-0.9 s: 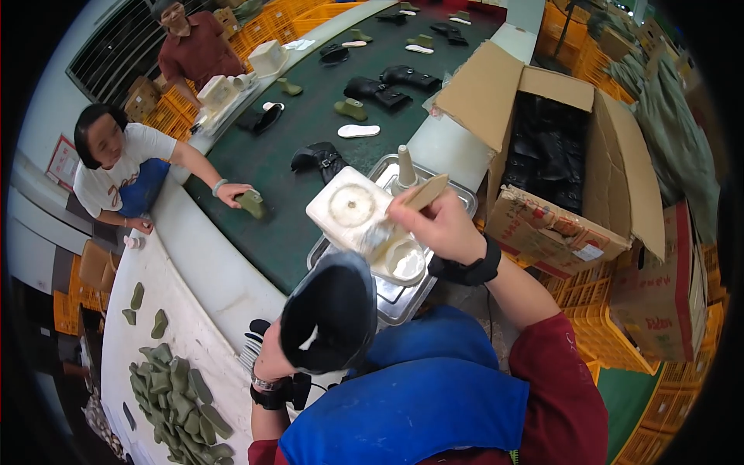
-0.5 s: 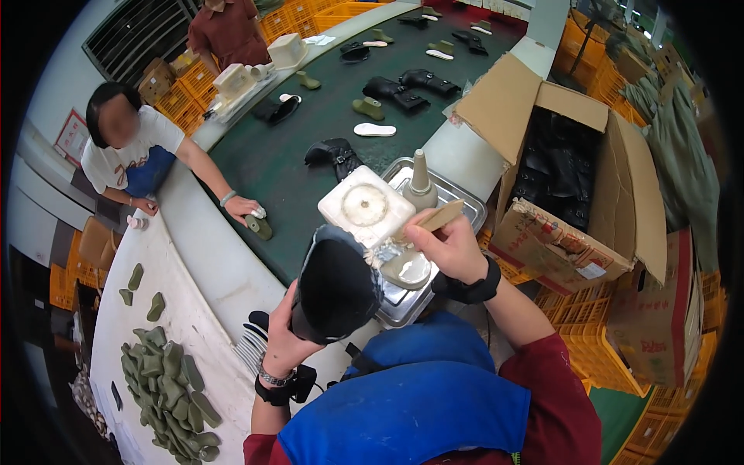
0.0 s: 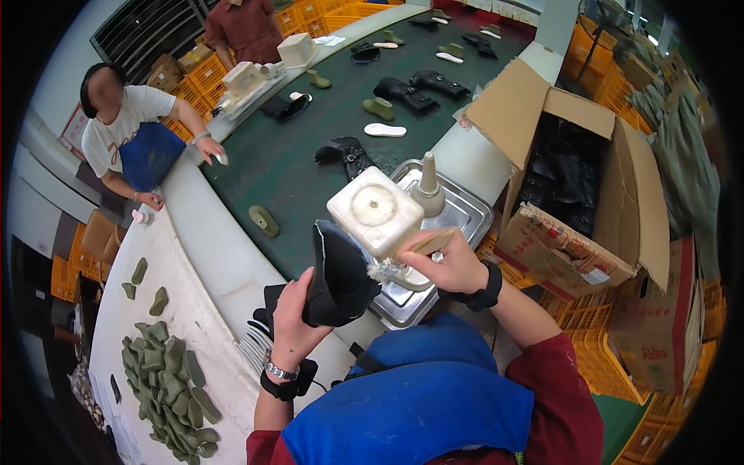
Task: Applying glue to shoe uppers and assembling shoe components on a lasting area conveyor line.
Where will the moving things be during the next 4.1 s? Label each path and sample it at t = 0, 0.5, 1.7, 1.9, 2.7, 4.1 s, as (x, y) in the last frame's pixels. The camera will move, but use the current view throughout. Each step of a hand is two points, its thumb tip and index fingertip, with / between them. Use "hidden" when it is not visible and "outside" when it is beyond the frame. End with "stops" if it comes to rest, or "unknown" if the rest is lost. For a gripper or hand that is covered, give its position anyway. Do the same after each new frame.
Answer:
black buckled boot upper: (331, 279) (321, 275) (305, 258) (308, 287) (367, 317) (324, 260)
wooden glue brush: (413, 252) (393, 262) (430, 234) (425, 253) (378, 278) (405, 273)
left hand: (335, 315)/(310, 268) (329, 306)/(305, 261) (312, 294)/(277, 250) (305, 320)/(304, 269) (328, 321)/(365, 304) (324, 286)/(300, 263)
right hand: (404, 265)/(400, 262) (391, 262)/(391, 260) (418, 238)/(416, 236) (422, 258)/(424, 258) (370, 287)/(368, 277) (393, 275)/(394, 267)

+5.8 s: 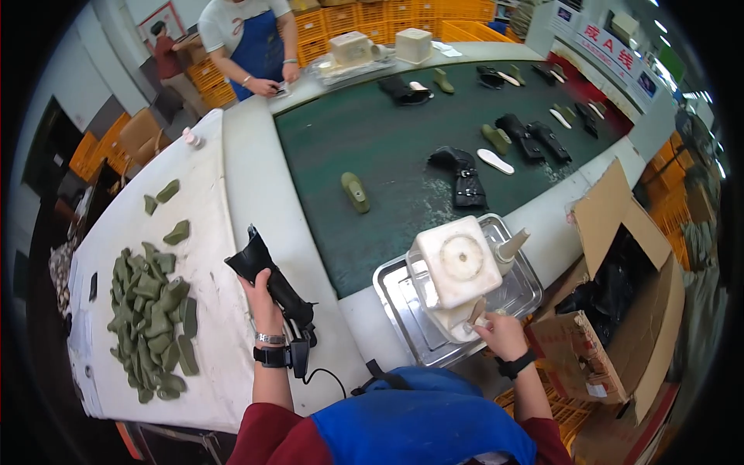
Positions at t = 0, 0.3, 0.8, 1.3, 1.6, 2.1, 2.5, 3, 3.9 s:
black buckled boot upper: (272, 282) (313, 288) (343, 273) (347, 249) (334, 262) (321, 257) (330, 209) (324, 193) (322, 204)
left hand: (270, 271)/(249, 258) (314, 287)/(287, 267) (283, 338)/(240, 330) (322, 320)/(279, 298) unknown
right hand: (477, 327)/(486, 327) (394, 356)/(398, 315) (366, 309)/(365, 292) (364, 287)/(367, 271) (348, 293)/(352, 279) (333, 289)/(340, 269) (340, 234)/(351, 218) (334, 214)/(340, 205) (335, 229)/(345, 220)

